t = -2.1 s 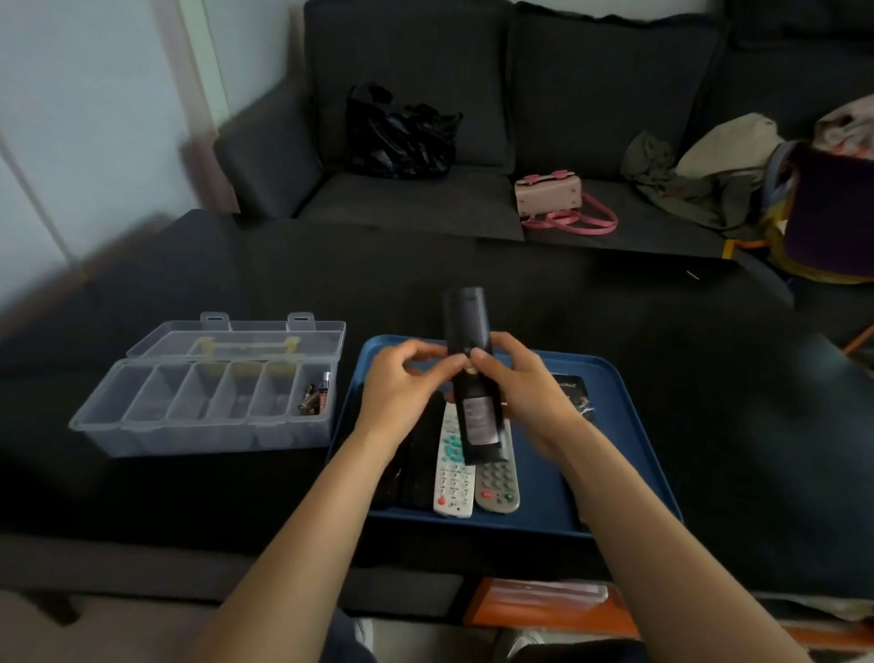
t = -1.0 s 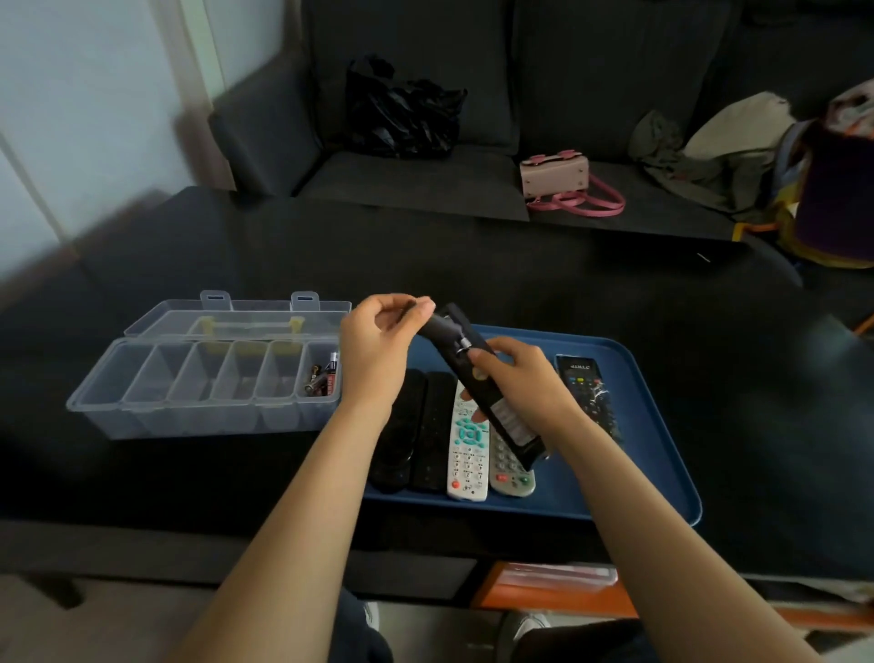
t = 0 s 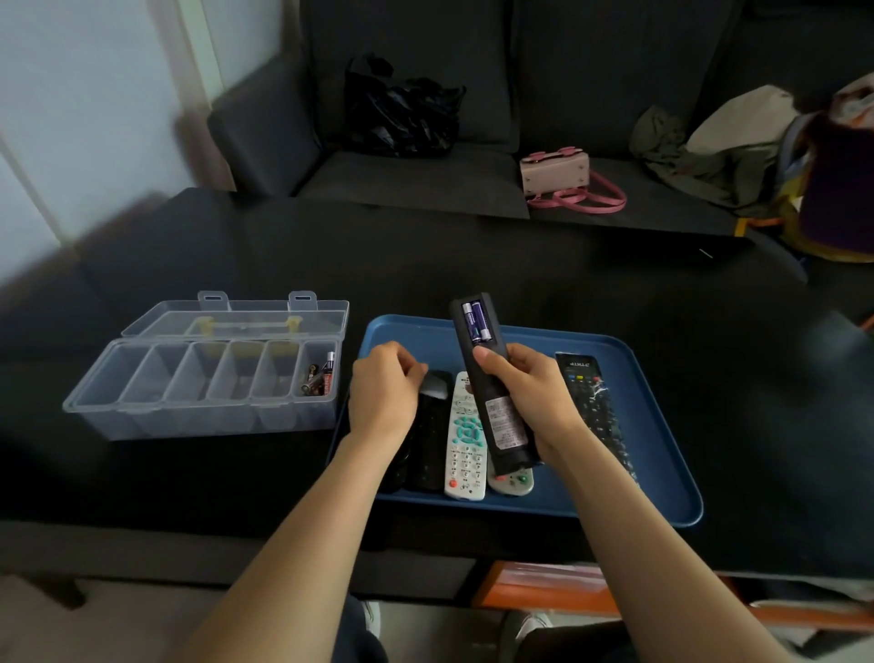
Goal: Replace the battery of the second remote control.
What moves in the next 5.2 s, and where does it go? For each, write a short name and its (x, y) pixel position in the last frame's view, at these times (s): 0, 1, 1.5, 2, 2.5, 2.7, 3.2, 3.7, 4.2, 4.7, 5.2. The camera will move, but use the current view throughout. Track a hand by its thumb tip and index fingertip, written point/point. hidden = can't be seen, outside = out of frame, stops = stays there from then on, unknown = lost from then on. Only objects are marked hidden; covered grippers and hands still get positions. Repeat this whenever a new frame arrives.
long remote with white face and black back: (493, 383) (494, 389) (498, 389) (502, 391) (501, 392) (506, 389) (516, 389) (505, 398) (500, 397) (502, 398) (506, 403)
purple battery: (470, 323) (459, 331) (470, 332) (469, 333) (467, 334) (473, 333) (490, 330) (483, 331) (477, 332) (470, 333) (444, 325)
purple battery: (481, 321) (466, 329) (475, 329) (475, 331) (475, 332) (480, 330) (495, 328) (486, 328) (477, 328) (479, 332) (476, 341)
left hand: (422, 356)/(415, 364) (453, 354)/(445, 316) (447, 376)/(446, 331) (472, 350)/(457, 311) (467, 346)/(456, 302) (465, 355)/(455, 321) (480, 349)/(473, 310) (482, 333)/(475, 321) (477, 326)/(462, 295) (487, 345)/(468, 311) (483, 335)/(467, 320)
right hand: (474, 350)/(473, 361) (467, 362)/(472, 342) (473, 360)/(473, 349) (475, 361)/(479, 347) (476, 362)/(478, 347) (481, 358)/(480, 353) (491, 354)/(488, 349) (476, 362)/(471, 364) (476, 364)/(475, 361) (479, 364)/(478, 352) (477, 373)/(478, 366)

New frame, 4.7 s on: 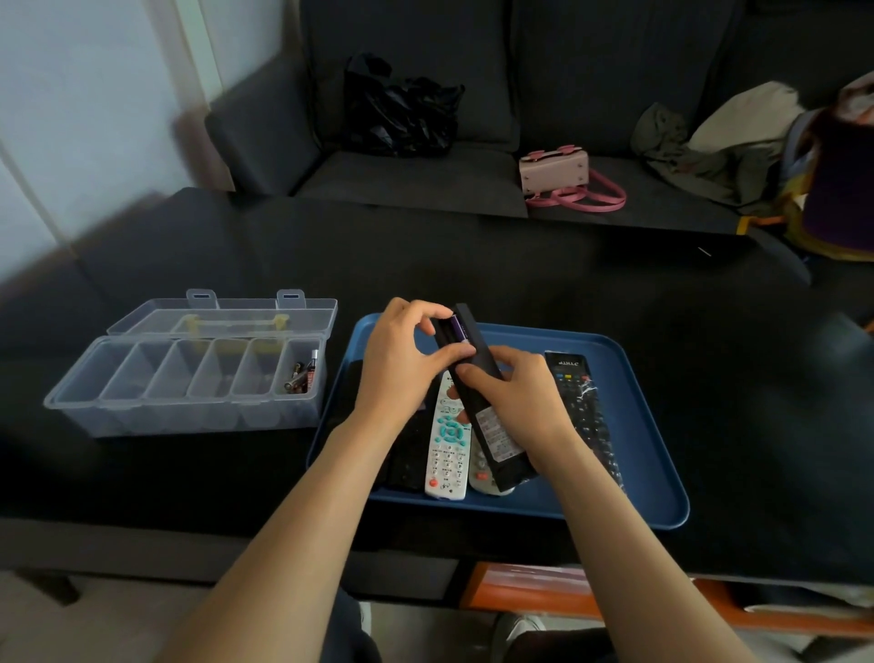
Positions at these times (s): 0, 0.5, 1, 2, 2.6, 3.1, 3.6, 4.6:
long remote with white face and black back: (482, 396) (487, 402) (488, 396) (492, 413) (360, 380) (172, 353) (257, 346) (355, 355)
purple battery: (449, 331) (424, 323) (439, 334) hidden (268, 347) (184, 362) (116, 374) (116, 374)
purple battery: (459, 329) (457, 339) (462, 333) hidden (276, 337) hidden hidden hidden
left hand: (469, 343)/(450, 308) (464, 333)/(448, 318) (465, 342)/(455, 305) (435, 368)/(469, 349) (273, 317)/(295, 315) (89, 344)/(93, 340) (164, 311)/(176, 293) (318, 341)/(312, 349)
right hand: (459, 362)/(459, 349) (457, 371)/(459, 364) (464, 361)/(463, 353) (463, 374)/(461, 378) (333, 340)/(330, 342) (133, 312)/(144, 315) (226, 305)/(232, 309) (333, 316)/(334, 318)

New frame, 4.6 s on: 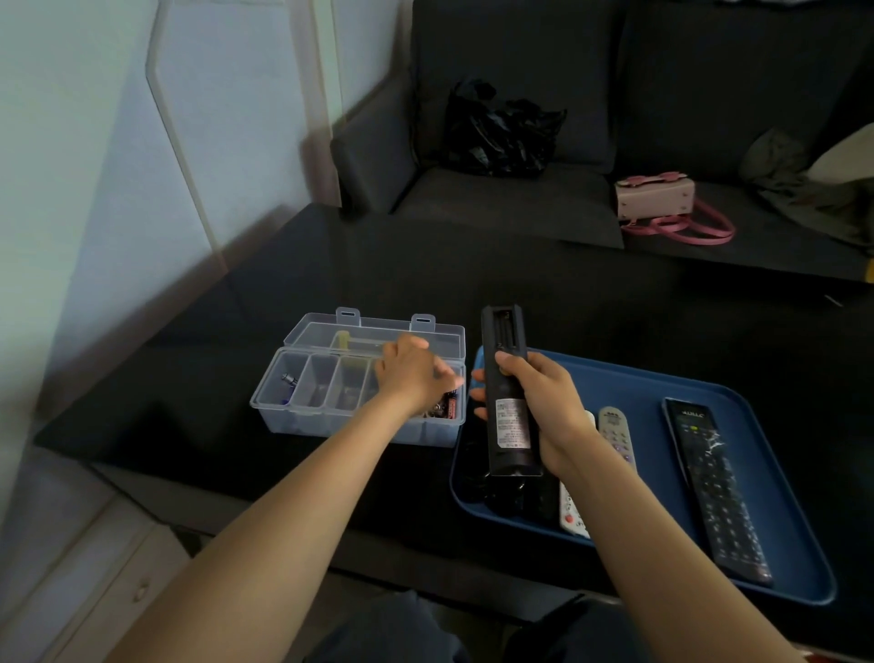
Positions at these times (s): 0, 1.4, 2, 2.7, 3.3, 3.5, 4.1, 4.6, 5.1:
long remote with white face and black back: (509, 392) (511, 393) (523, 405) (524, 417) (529, 417) (530, 417) (534, 413) (535, 405) (541, 415)
purple and silver battery: hidden (460, 343) (485, 343) (509, 358) (505, 358) (505, 358) (510, 352) (516, 339) (525, 354)
purple and silver battery: hidden (428, 328) (459, 351) (473, 349) (476, 346) (478, 349) (480, 352) (482, 354) (474, 332)
left hand: (460, 370)/(448, 374) (455, 315)/(450, 326) (484, 335)/(486, 334) (515, 339)/(498, 336) (508, 340)/(491, 339) (506, 344)/(493, 344) (519, 352)/(500, 337) (526, 348)/(517, 333) (476, 327)/(490, 306)
right hand: (494, 356)/(489, 355) (495, 357)/(490, 355) (511, 370)/(507, 368) (503, 383)/(504, 378) (509, 383)/(511, 375) (510, 383)/(510, 379) (516, 382)/(516, 372) (521, 376)/(519, 364) (525, 380)/(524, 374)

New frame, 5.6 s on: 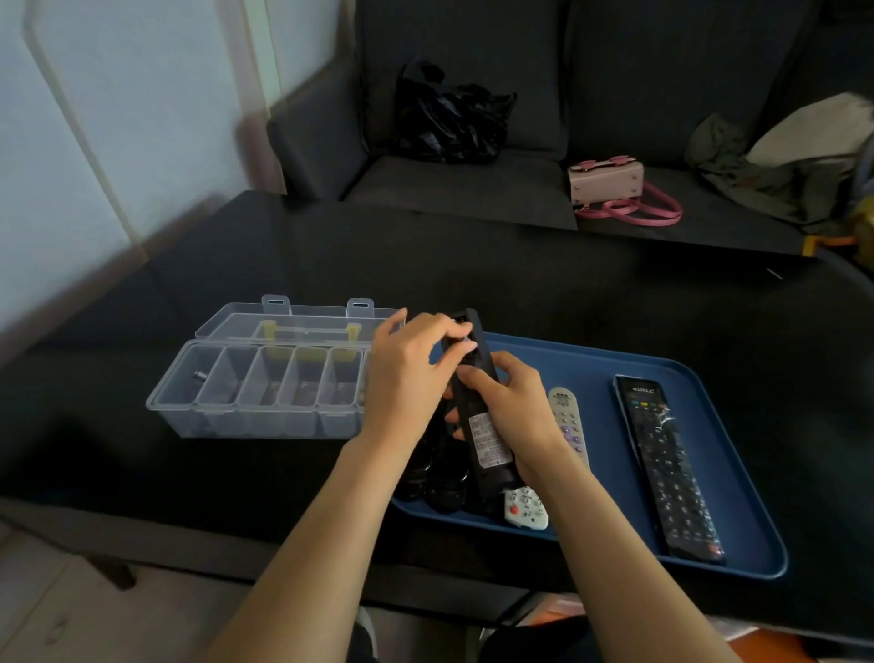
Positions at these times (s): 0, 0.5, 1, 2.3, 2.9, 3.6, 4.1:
long remote with white face and black back: (482, 403) (485, 401) (494, 403) (550, 416) (537, 431) (533, 419) (555, 419)
black battery cover: hidden hidden hidden (470, 339) (476, 344) (490, 340) (528, 340)
purple and silver battery: (461, 334) (462, 334) (458, 337) (505, 357) hidden hidden hidden
purple and silver battery: (436, 321) (470, 332) (469, 334) (513, 352) hidden hidden hidden
left hand: (471, 337)/(462, 330) (476, 345)/(466, 301) (485, 352)/(472, 304) (474, 332)/(495, 317) (478, 337)/(478, 304) (493, 338)/(488, 301) (521, 332)/(522, 292)
right hand: (458, 365)/(459, 361) (463, 363)/(461, 359) (473, 372)/(469, 361) (524, 375)/(513, 376) (522, 368)/(498, 393) (525, 355)/(498, 377) (553, 374)/(518, 365)

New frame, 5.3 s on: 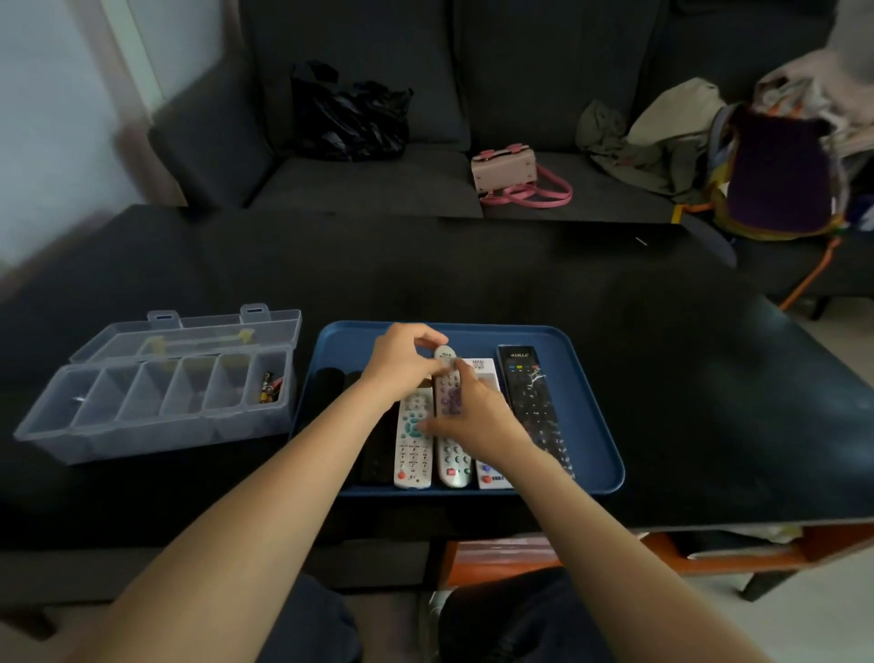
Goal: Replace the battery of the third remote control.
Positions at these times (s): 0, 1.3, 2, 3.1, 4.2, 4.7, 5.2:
rounded remote with grey face and black back: (452, 414) (391, 355) (402, 359) (396, 362) (395, 369) (397, 370) (398, 362)
black battery cover with white label: hidden (401, 318) (410, 320) (398, 323) hidden (354, 334) (382, 356)
left hand: (448, 359)/(448, 332) (409, 353)/(397, 347) (414, 370)/(409, 343) (399, 352)/(400, 343) (375, 342)/(392, 315) (334, 321)/(328, 324) (370, 361)/(361, 364)
right hand: (420, 417)/(452, 353) (412, 319)/(390, 324) (419, 321)/(401, 331) (412, 326)/(393, 337) (412, 333)/(394, 339) (405, 328)/(382, 346) (416, 322)/(390, 332)

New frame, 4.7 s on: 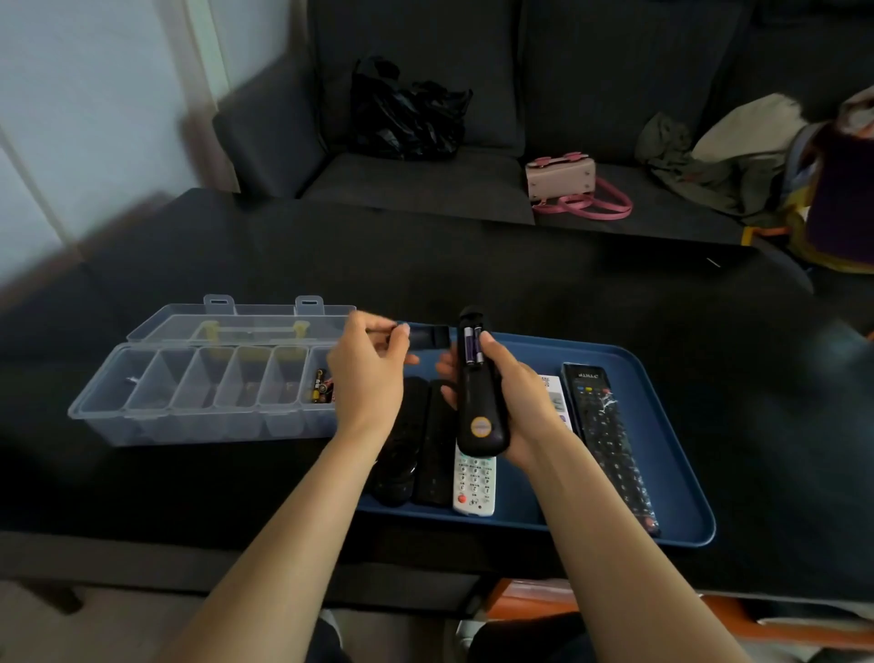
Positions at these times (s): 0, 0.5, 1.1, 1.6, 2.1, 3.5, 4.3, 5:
rounded remote with grey face and black back: (479, 383) (481, 374) (479, 382) (476, 386) (472, 389) (465, 394) (381, 372) (191, 362)
black battery cover with white label: (422, 336) (446, 363) hidden hidden hidden hidden hidden hidden
dark purple battery: (468, 344) (479, 338) (473, 346) hidden hidden (409, 336) (265, 334) hidden
dark purple battery: (478, 344) (488, 340) (481, 344) hidden hidden (449, 359) (296, 340) hidden
left hand: (402, 320)/(396, 324) (433, 367)/(423, 369) (463, 345)/(465, 321) (470, 363)/(470, 354) (473, 352)/(466, 340) (438, 330)/(438, 330) (286, 300)/(307, 331) (136, 359)/(140, 355)
right hand: (477, 335)/(449, 352) (488, 329)/(457, 337) (483, 336)/(457, 347) (477, 336)/(447, 351) (475, 338)/(441, 358) (461, 341)/(432, 364) (378, 319)/(345, 346) (181, 316)/(149, 337)

